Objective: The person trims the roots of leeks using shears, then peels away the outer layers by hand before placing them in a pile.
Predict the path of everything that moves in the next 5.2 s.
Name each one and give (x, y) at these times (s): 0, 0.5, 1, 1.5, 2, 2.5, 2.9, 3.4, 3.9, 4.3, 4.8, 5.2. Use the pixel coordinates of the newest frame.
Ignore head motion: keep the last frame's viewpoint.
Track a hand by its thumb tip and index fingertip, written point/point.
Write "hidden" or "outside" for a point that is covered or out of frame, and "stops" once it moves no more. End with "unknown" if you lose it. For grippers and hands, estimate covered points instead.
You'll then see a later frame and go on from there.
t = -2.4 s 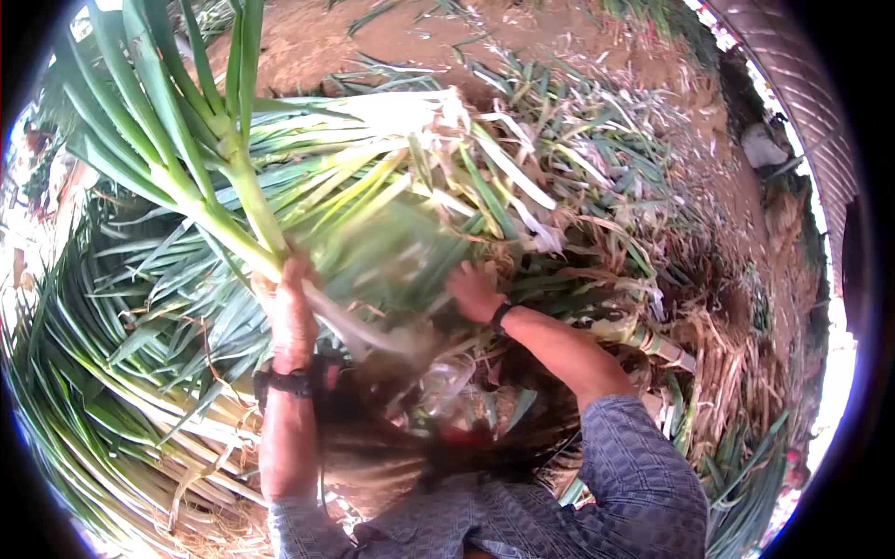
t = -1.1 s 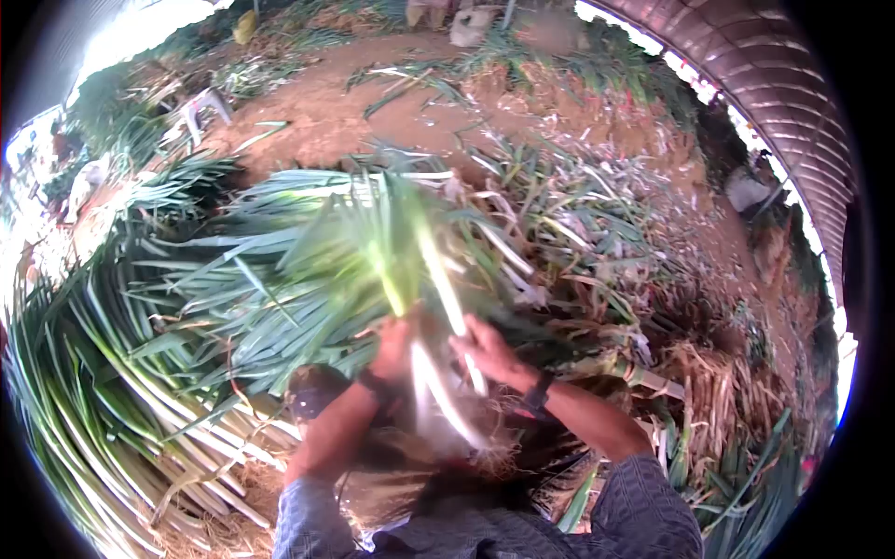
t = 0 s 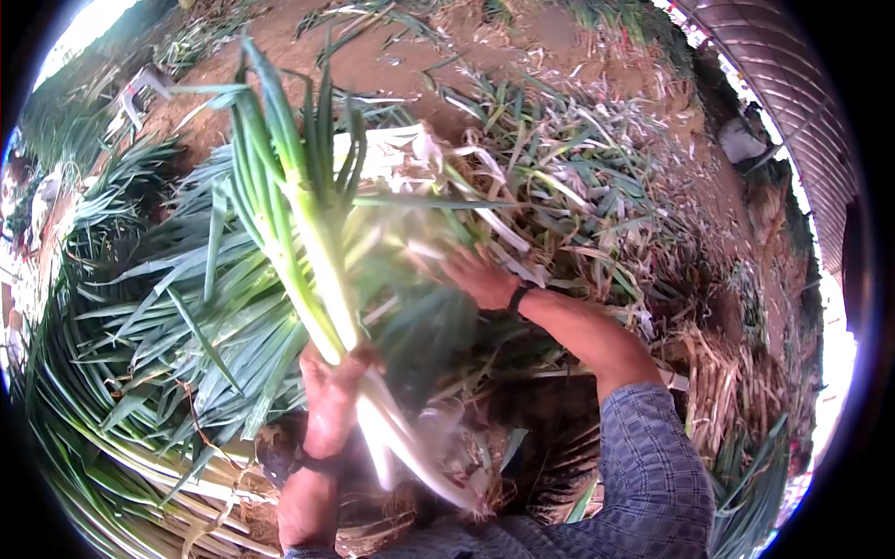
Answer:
bunch of leeks: (315, 273) (334, 255) (209, 325) (243, 350) (242, 352) (246, 310) (287, 334) (314, 375) (311, 343) (386, 406) (271, 546) hidden
single leek: hidden hidden (613, 196) (326, 202) (377, 205) (413, 209) (368, 229) hidden hidden hidden hidden hidden
left hand: (370, 355)/(362, 338) (394, 344)/(381, 323) (276, 368)/(271, 355) (298, 378)/(303, 369) (291, 405)/(295, 375) (294, 352)/(292, 333) (323, 356)/(338, 354) (356, 406)/(366, 376) (345, 355)/(350, 346) (402, 490)/(376, 431) (308, 556)/(253, 552) unknown
right hand: (470, 285)/(448, 262) (474, 256)/(467, 241) (657, 140)/(658, 122) (380, 126)/(407, 110) (398, 340)/(409, 340) (425, 244)/(410, 252) (370, 324)/(375, 328) (393, 443)/(390, 402) (558, 477)/(553, 448) (389, 410)/(369, 386) outside/(237, 539) (266, 524)/(238, 466)

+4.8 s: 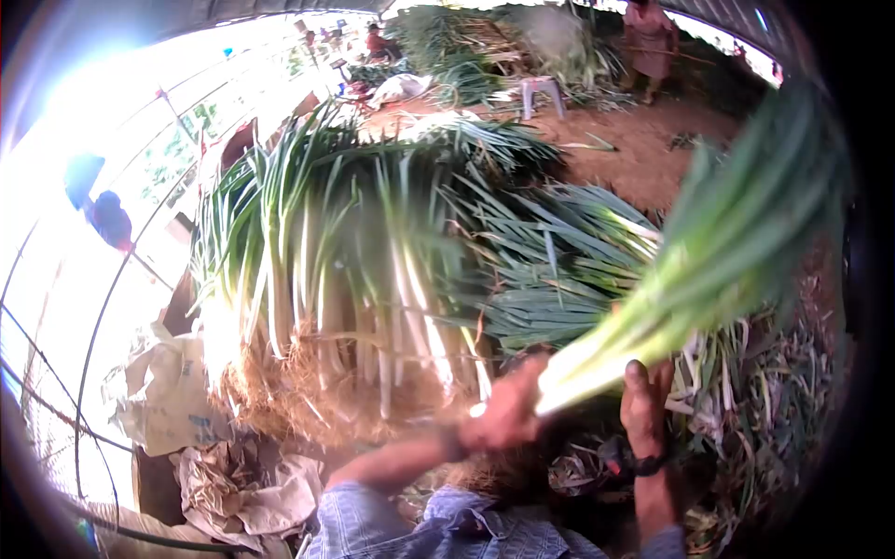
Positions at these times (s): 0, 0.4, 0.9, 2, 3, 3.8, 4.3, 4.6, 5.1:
bunch of leeks: (636, 328) (240, 156) (262, 238) hidden hidden hidden hidden hidden hidden
bunch of leeks: hidden hidden hidden hidden (629, 301) (622, 301) (598, 290) (615, 298) (610, 300)
left hand: (545, 398)/(543, 354) (243, 221)/(226, 212) (273, 286)/(245, 283) (702, 371)/(706, 374) (671, 313)/(670, 317) (634, 315)/(634, 318) (612, 295)/(609, 298) (625, 301)/(627, 305) (618, 307)/(619, 312)
right hand: (629, 366)/(648, 303) (562, 355)/(577, 321) (594, 399)/(608, 374) (691, 330)/(698, 298) (690, 318)/(695, 308) (610, 404)/(610, 402) (743, 475)/(749, 464) (639, 438)/(653, 419) (599, 479)/(601, 476)

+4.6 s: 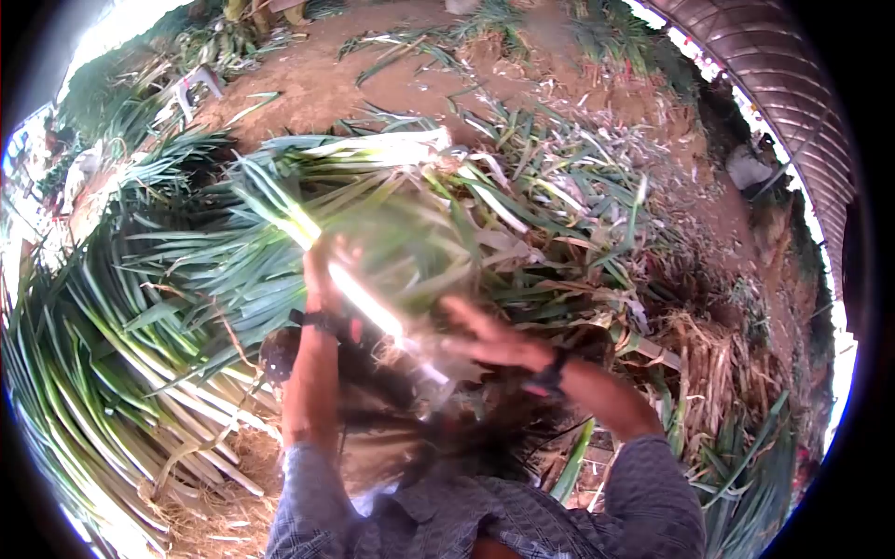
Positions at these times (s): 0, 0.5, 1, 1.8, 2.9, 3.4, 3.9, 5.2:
bunch of leeks: (310, 240) (306, 246) (315, 245) (338, 249) (342, 221) (342, 209) (330, 255) (330, 261)
single leek: hidden hidden hidden hidden hidden (424, 232) (436, 277) (448, 316)
left hand: (322, 234)/(327, 236) (318, 246)/(325, 249) (335, 243)/(336, 248) (347, 251)/(360, 251) (368, 233)/(371, 238) (384, 255)/(379, 256) (365, 273)/(366, 276) (376, 289)/(378, 290)
right hand: (444, 340)/(442, 312) (437, 414)/(440, 403) (424, 429)/(431, 417) (408, 340)/(395, 333) (521, 337)/(534, 341) (495, 257)/(494, 224) (558, 278)/(560, 272) (477, 318)/(479, 311)

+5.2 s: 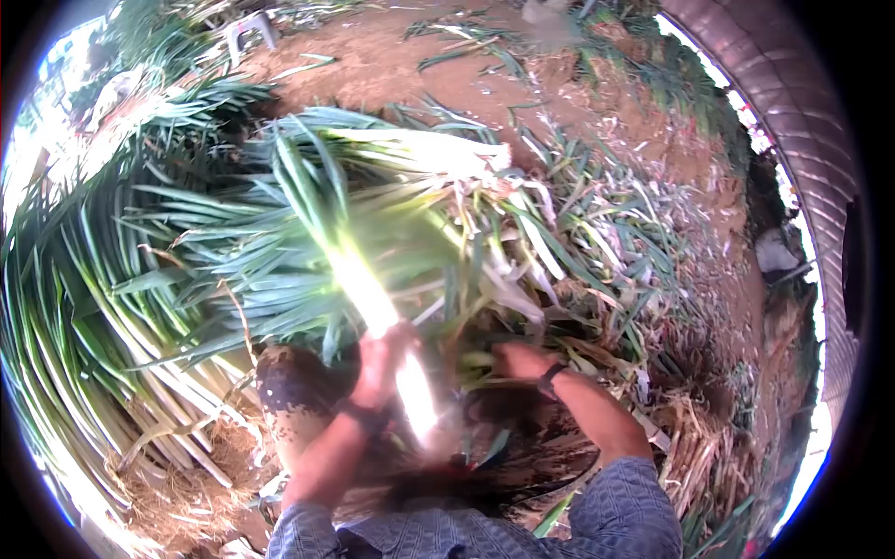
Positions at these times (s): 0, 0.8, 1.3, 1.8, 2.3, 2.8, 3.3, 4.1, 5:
bunch of leeks: (357, 279) (351, 288) (336, 309) (353, 306) (354, 303) (349, 303) (363, 329) (33, 365) (54, 413)
single leek: (468, 361) (555, 278) hidden hidden hidden hidden hidden hidden hidden
left hand: (403, 324)/(404, 324) (393, 335)/(401, 333) (379, 335)/(389, 333) (384, 327)/(388, 319) (387, 314)/(386, 310) (381, 336)/(385, 319) (377, 424)/(367, 390) (118, 538)/(89, 439) (96, 433)/(63, 431)
right hand: (494, 363)/(496, 355) (499, 326)/(500, 322) (409, 390)/(406, 355) (416, 438)/(421, 434) (419, 443)/(415, 440) (409, 414)/(420, 416) (376, 380)/(371, 356) (159, 541)/(103, 382) (428, 313)/(432, 290)

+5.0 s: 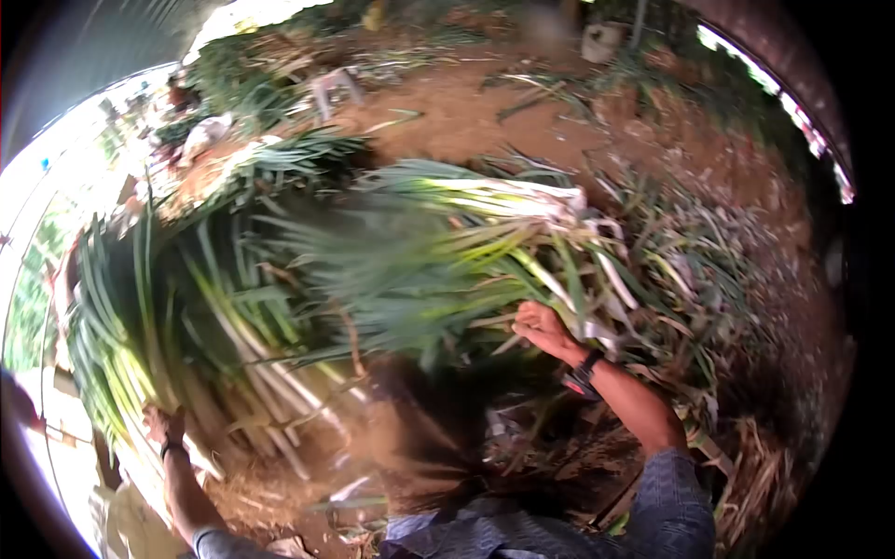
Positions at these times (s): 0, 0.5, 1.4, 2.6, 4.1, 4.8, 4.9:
bunch of leeks: hidden (476, 252) (458, 281) (527, 272) (495, 283) (499, 288) (505, 289)
left hand: (182, 410)/(144, 401) (174, 396)/(145, 396) (177, 388)/(147, 386) (521, 268)/(524, 270) (495, 276)/(497, 274) (499, 278)/(499, 279) (505, 277)/(506, 276)
right hand: (514, 328)/(518, 310) (537, 263)/(537, 239) (488, 266)/(484, 258) (564, 314)/(561, 307) (615, 353)/(616, 340) (559, 361)/(559, 347) (540, 361)/(537, 349)

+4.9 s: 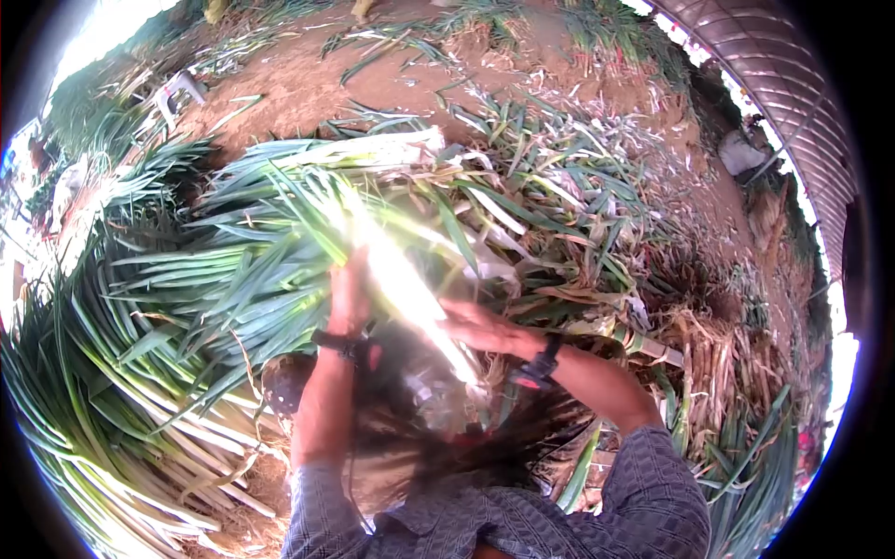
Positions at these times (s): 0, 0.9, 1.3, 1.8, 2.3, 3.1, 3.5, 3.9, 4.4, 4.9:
bunch of leeks: (369, 257) (375, 285) (382, 285) (346, 271) (349, 280) (363, 290) (368, 297) (365, 300) (365, 304) (366, 315)
left hand: (365, 243)/(367, 242) (377, 284)/(377, 278) (358, 267)/(363, 261) (343, 261)/(346, 257) (355, 275)/(355, 261) (300, 259)/(314, 262) (363, 323)/(371, 320) (345, 321)/(377, 314) (356, 320)/(378, 314) (330, 323)/(354, 319)
right hand: (433, 324)/(426, 311) (406, 300)/(413, 305) (469, 282)/(467, 307) (640, 273)/(644, 280) (607, 285)/(612, 281) (411, 371)/(405, 372) (411, 382)/(411, 370) (405, 374)/(404, 366) (395, 378)/(400, 364) (406, 374)/(402, 361)

